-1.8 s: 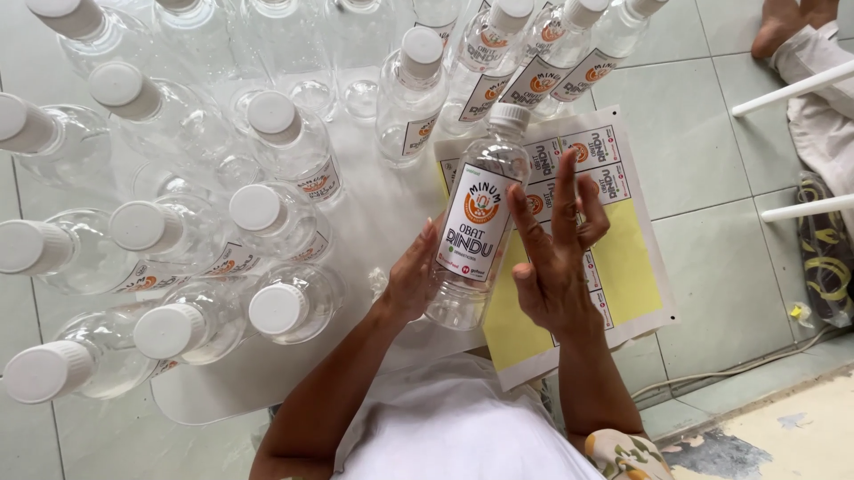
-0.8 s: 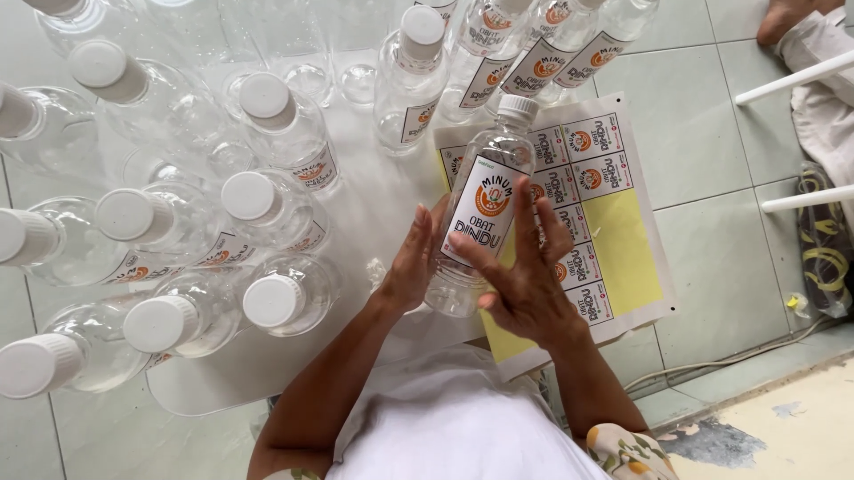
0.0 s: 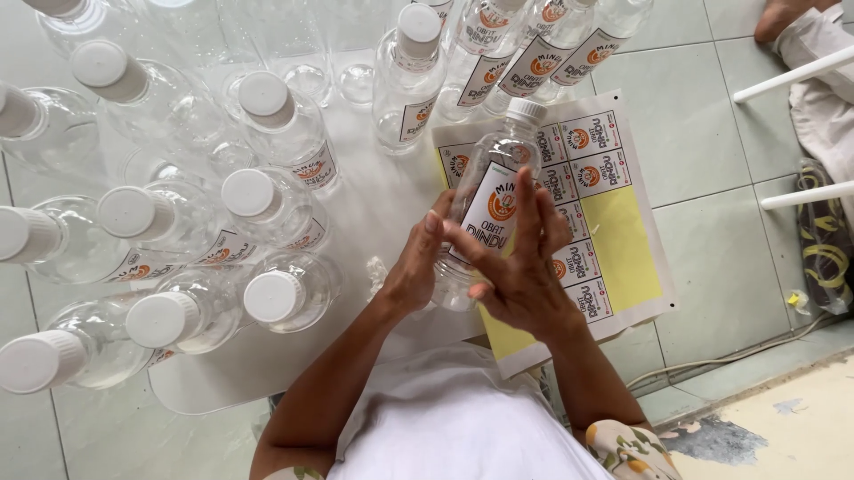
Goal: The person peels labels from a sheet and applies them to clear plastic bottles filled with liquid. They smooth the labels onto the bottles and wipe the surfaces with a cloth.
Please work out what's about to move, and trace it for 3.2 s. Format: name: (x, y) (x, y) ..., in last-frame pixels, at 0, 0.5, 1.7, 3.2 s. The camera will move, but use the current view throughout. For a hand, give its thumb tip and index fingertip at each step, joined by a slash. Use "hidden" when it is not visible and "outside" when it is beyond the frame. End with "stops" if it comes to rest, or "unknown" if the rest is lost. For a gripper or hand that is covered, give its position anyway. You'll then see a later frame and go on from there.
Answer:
clear bottle with label and white cap: (490, 207) (487, 187) (410, 172) (369, 155)
left hand: (427, 214)/(502, 212) (476, 260)/(462, 171) (443, 253)/(428, 232) (420, 249)/(383, 206)
right hand: (462, 293)/(438, 223) (515, 276)/(540, 180) (380, 210)/(403, 122) (270, 138)/(238, 73)

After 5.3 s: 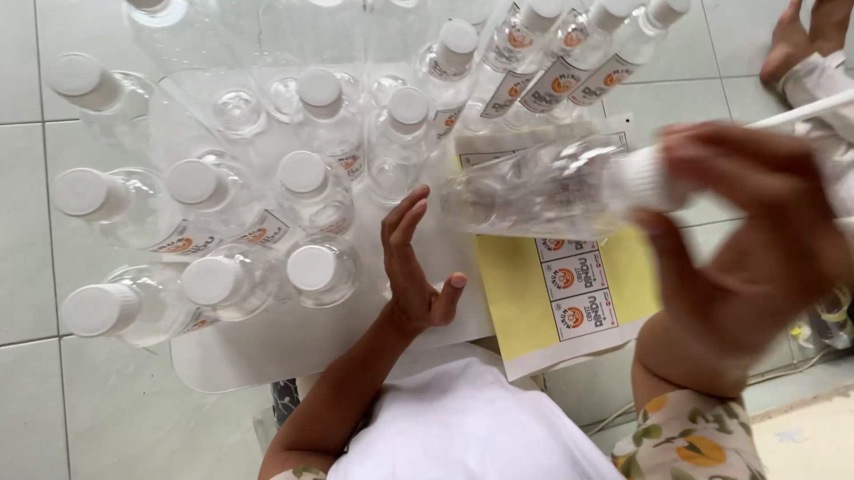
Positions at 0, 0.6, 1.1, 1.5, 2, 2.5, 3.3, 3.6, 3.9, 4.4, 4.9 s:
clear unlabeled bottle with white cap: (554, 189) (466, 210) (459, 212) (477, 218) (464, 215) (463, 241) (462, 242) (453, 228) (454, 240) (443, 241) (458, 249)
crumpled white wiping cloth: hidden hidden hidden hidden (532, 235) (506, 201) (480, 185) (428, 241) (512, 227) (485, 257) (501, 197)
left hand: (460, 273)/(424, 205) (486, 253)/(439, 191) (488, 244)/(432, 182) (497, 245)/(442, 190) (485, 259)/(453, 186) (422, 220)/(481, 206) (417, 208)/(480, 199) (408, 213)/(470, 203) (426, 219)/(476, 204) (408, 210)/(476, 200) (431, 221)/(482, 220)
right hand: (643, 196)/(679, 154) (485, 214)/(479, 187) (462, 290)/(460, 274) (438, 296)/(438, 291) (542, 260)/(548, 237) (510, 229)/(506, 210) (497, 219)/(478, 209) (446, 284)/(430, 273) (548, 247)/(526, 244) (499, 293)/(474, 285) (506, 249)/(487, 227)

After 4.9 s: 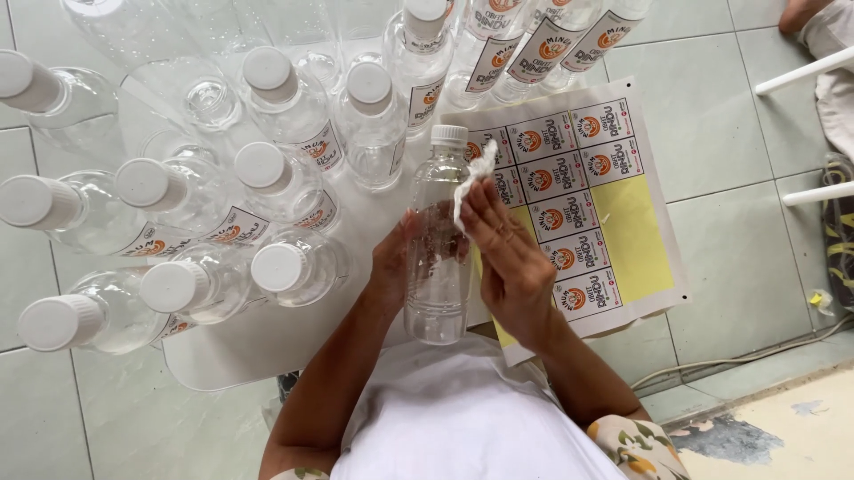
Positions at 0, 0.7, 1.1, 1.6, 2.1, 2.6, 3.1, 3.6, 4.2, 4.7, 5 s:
clear unlabeled bottle with white cap: (440, 236) (434, 231) (433, 236) (418, 224) (420, 214) stops
crumpled white wiping cloth: (474, 180) (466, 265) (459, 280) (415, 281) stops
left hand: (408, 210)/(462, 205) (460, 250)/(404, 186) (455, 248)/(398, 191) (448, 241)/(382, 194) (449, 237)/(376, 191) (471, 272)/(385, 229) (512, 288)/(524, 257) (529, 287)/(485, 222) (496, 237)/(466, 195) (488, 236)/(462, 197) (486, 244)/(451, 198)
right hand: (483, 234)/(458, 213) (477, 266)/(461, 232) (466, 272)/(455, 241) (448, 275)/(445, 248) (447, 262)/(451, 221) (453, 260)/(455, 219) (493, 239)/(497, 204) (487, 249)/(499, 205) (494, 243)/(501, 204) (490, 227)/(484, 194) (478, 224)/(475, 193)

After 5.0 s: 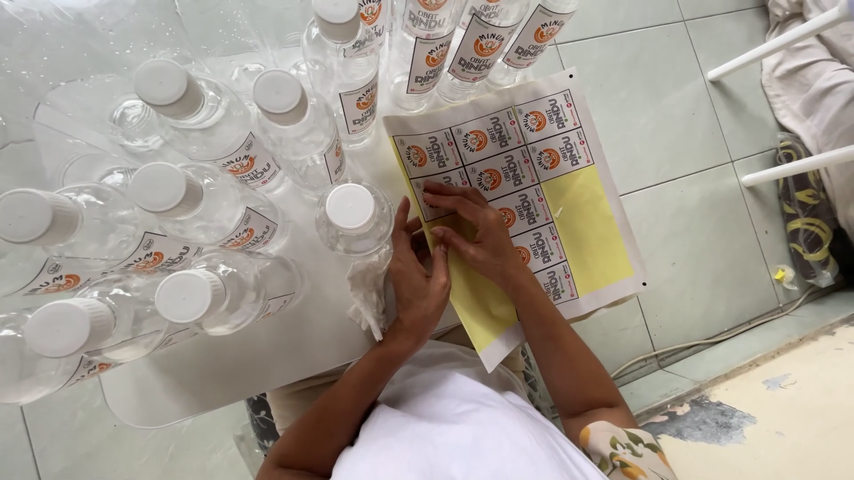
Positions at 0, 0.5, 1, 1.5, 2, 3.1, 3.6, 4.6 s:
left hand: (441, 248)/(401, 204) (436, 248)/(407, 202) (442, 247)/(418, 205) (443, 245)/(424, 205) stops
right hand: (429, 229)/(422, 197) (430, 223)/(421, 197) (422, 229)/(421, 193) (424, 223)/(424, 191) (427, 218)/(424, 192) (428, 217)/(424, 192) (448, 206)/(429, 193) (432, 213)/(427, 201)

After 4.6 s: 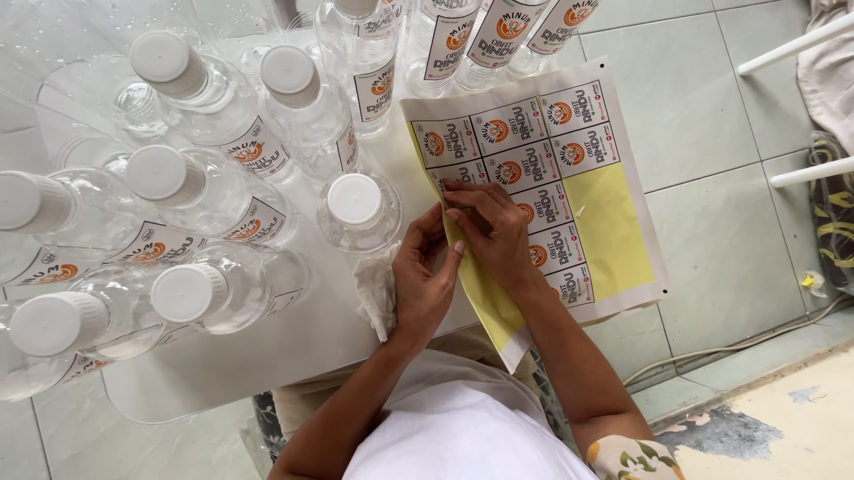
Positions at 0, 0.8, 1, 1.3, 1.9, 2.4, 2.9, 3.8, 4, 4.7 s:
right hand: (448, 208)/(443, 195) (455, 202)/(444, 197) (459, 205)/(445, 198) (459, 212)/(446, 197) (452, 217)/(441, 194) (443, 214)/(444, 200) (453, 201)/(445, 198) (456, 203)/(452, 194) (454, 203)/(450, 196) (469, 195)/(458, 197)

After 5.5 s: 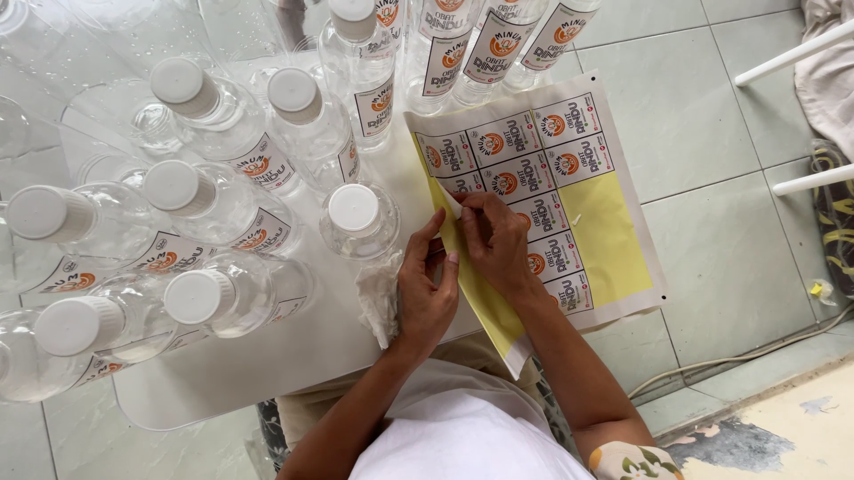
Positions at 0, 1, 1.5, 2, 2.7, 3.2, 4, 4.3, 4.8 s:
left hand: (450, 253)/(437, 211) (441, 195)/(421, 167) (443, 206)/(422, 168) (451, 240)/(433, 188) (451, 243)/(430, 195) stops
right hand: (469, 208)/(460, 208) (455, 215)/(455, 213) (460, 213)/(458, 211) (462, 213)/(460, 210) (466, 210)/(463, 210) (470, 208)/(466, 210) (480, 205)/(476, 209) stops

